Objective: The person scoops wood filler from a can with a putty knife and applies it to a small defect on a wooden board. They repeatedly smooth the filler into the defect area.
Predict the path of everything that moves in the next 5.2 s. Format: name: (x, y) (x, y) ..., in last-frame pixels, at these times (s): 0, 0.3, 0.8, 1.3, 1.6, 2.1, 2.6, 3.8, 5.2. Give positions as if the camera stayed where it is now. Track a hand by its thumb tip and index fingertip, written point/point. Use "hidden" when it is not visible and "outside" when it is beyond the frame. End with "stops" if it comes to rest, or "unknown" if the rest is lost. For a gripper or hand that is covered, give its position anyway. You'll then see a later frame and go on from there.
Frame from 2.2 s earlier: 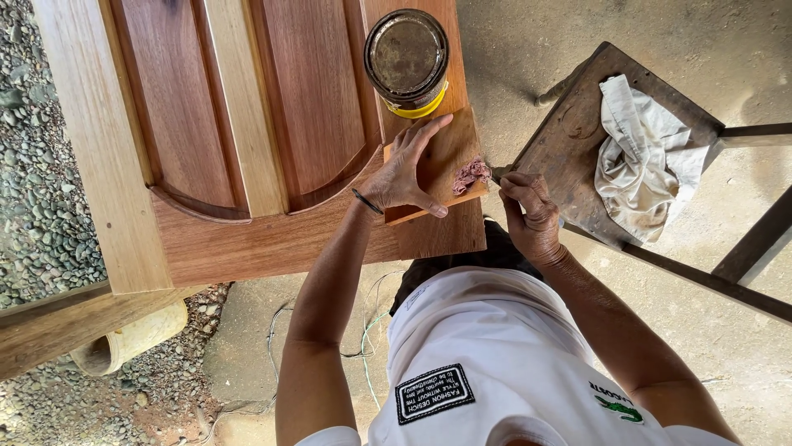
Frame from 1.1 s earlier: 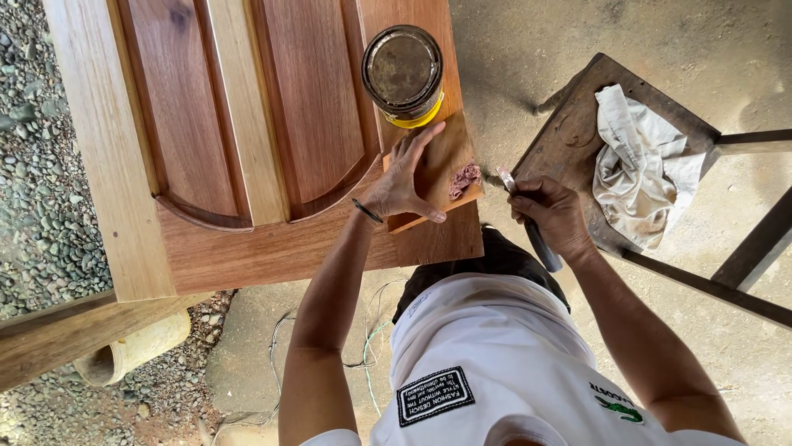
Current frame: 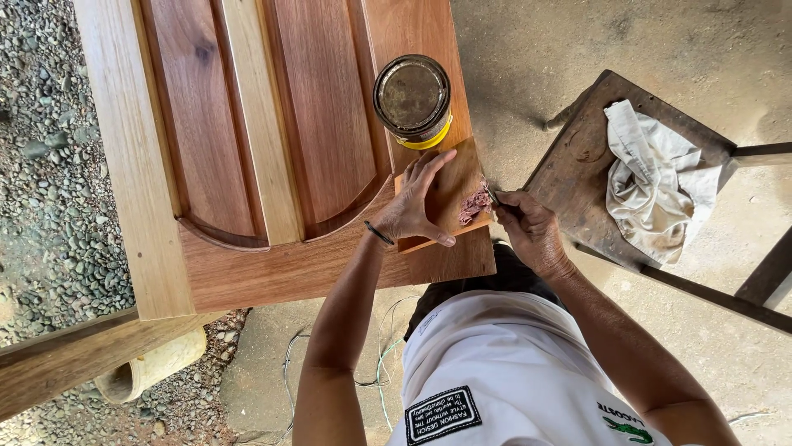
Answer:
small wooden board: (447, 195) (448, 196) (449, 196) (459, 201) (458, 201) (458, 204) (456, 201) (455, 187) (464, 203)
putty knife with blue handle: (520, 219) (521, 220) (543, 220) (579, 228) (581, 232) (583, 243) (562, 251) (562, 220) (562, 210)
left hand: (458, 250)/(455, 148) (459, 249)/(456, 149) (464, 250)/(460, 150) (473, 250)/(477, 167) (470, 250)/(479, 169) (469, 251)/(479, 172) (469, 249)/(477, 168) (456, 248)/(449, 140) (462, 259)/(456, 152)
right hand: (496, 207)/(495, 198) (500, 210)/(500, 201) (521, 216)/(517, 207) (532, 208)/(530, 210) (535, 216)/(530, 218) (537, 230)/(534, 234) (530, 247)/(526, 249) (521, 219)/(512, 216) (525, 214)/(518, 211)

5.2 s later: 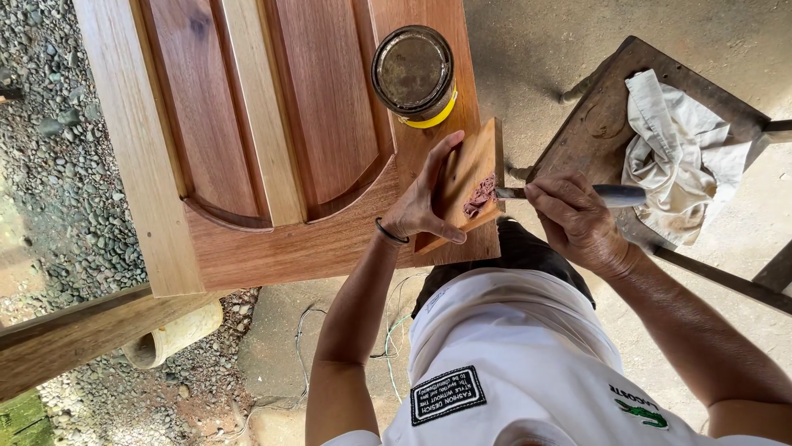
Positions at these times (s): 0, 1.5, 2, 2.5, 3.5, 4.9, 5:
small wooden board: (465, 186) (463, 188) (466, 182) (454, 187) (455, 193) (447, 182) (445, 183)
putty knife with blue handle: (569, 195) (589, 199) (560, 203) (582, 200) (590, 213) (542, 198) (543, 200)
left hand: (462, 244)/(459, 131) (462, 253)/(454, 139) (465, 254)/(458, 132) (454, 253)/(439, 136) (457, 262)/(447, 144) (460, 230)/(452, 150) (455, 230)/(445, 151)
right hand: (529, 198)/(522, 196) (542, 197)/(532, 193) (513, 195)/(520, 181) (534, 197)/(536, 188) (547, 204)/(535, 199) (513, 194)/(504, 182) (509, 188)/(501, 179)

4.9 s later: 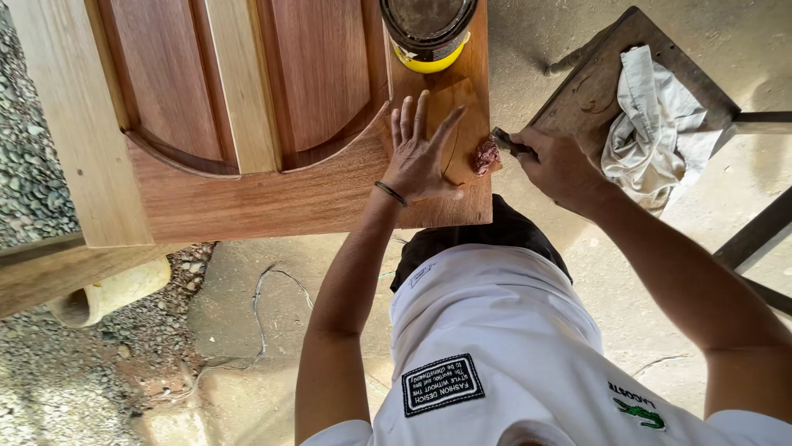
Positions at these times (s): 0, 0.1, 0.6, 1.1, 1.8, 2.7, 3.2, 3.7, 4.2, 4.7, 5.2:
putty knife with blue handle: (547, 166) (547, 167) (553, 185) (543, 187) (531, 210) (539, 192) (537, 193) (541, 192) (537, 184) (538, 186) (542, 210)
left hand: (455, 194)/(459, 103) (450, 193)/(450, 103) (453, 193)/(446, 109) (456, 193)/(443, 108) (452, 191)/(442, 108) (457, 195)/(441, 107) (455, 196)/(447, 109) stops
right hand: (517, 159)/(509, 145) (513, 152)/(506, 142) (510, 156)/(515, 161) (498, 164)/(506, 176) (496, 180)/(490, 174) (492, 170)/(488, 167) (492, 171)/(489, 172) (497, 171)/(499, 182) (489, 169)/(486, 175) (496, 167)/(498, 179) (506, 189)/(490, 173)

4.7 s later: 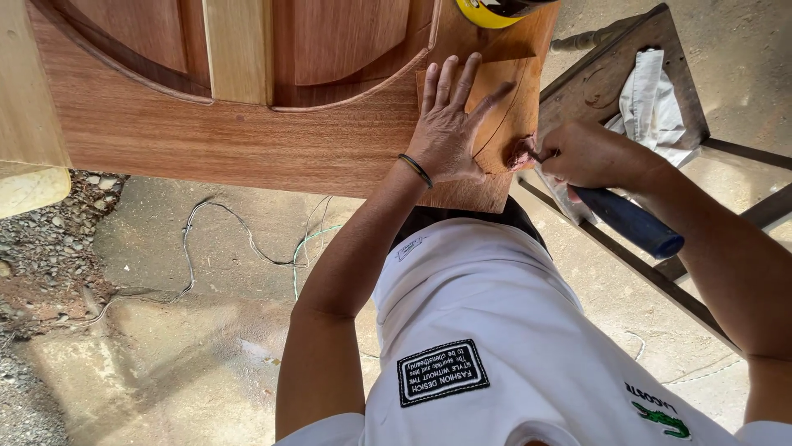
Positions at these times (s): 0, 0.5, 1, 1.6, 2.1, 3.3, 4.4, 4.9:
small wooden board: (486, 119) (488, 117) (485, 117) (489, 115) (489, 115) (487, 114) (497, 124) (513, 110)
putty knife with blue handle: (592, 198) (584, 222) (642, 166) (642, 152) (647, 146) (629, 179) (603, 182) (574, 162)
left hand: (477, 179)/(510, 86) (480, 181)/(511, 83) (479, 181)/(511, 84) (479, 183)/(511, 83) (479, 181)/(510, 83) (476, 176)/(512, 79) (487, 188)/(518, 93) (496, 185)/(537, 82)
right hand: (549, 166)/(546, 179) (550, 191)/(534, 168) (574, 163)/(541, 149) (576, 167)/(557, 154) (570, 155)/(563, 155) (564, 173)/(547, 167) (556, 147)/(543, 173) (527, 163)/(519, 174)

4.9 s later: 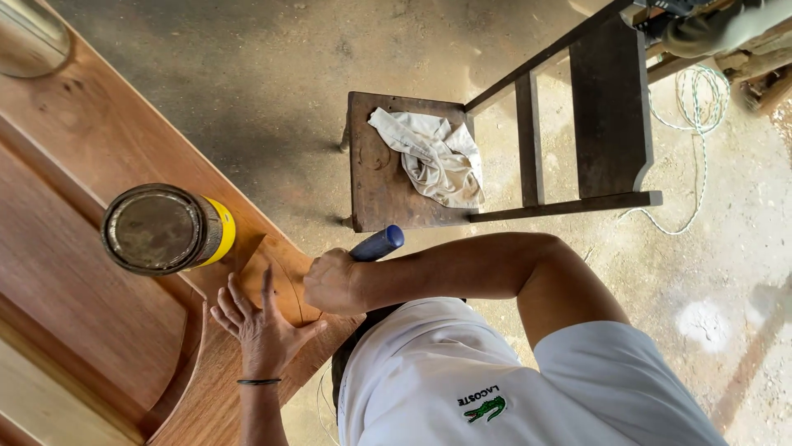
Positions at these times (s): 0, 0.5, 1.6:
small wooden board: (277, 289) (275, 289) (264, 313)
putty knife with blue handle: (358, 256) (357, 256) (340, 251)
left hand: (327, 326)/(267, 267) (328, 325)/(265, 265) (306, 363)/(235, 293)
right hand: (332, 291)/(338, 299) (333, 296)/(324, 288) (322, 281)/(303, 283)

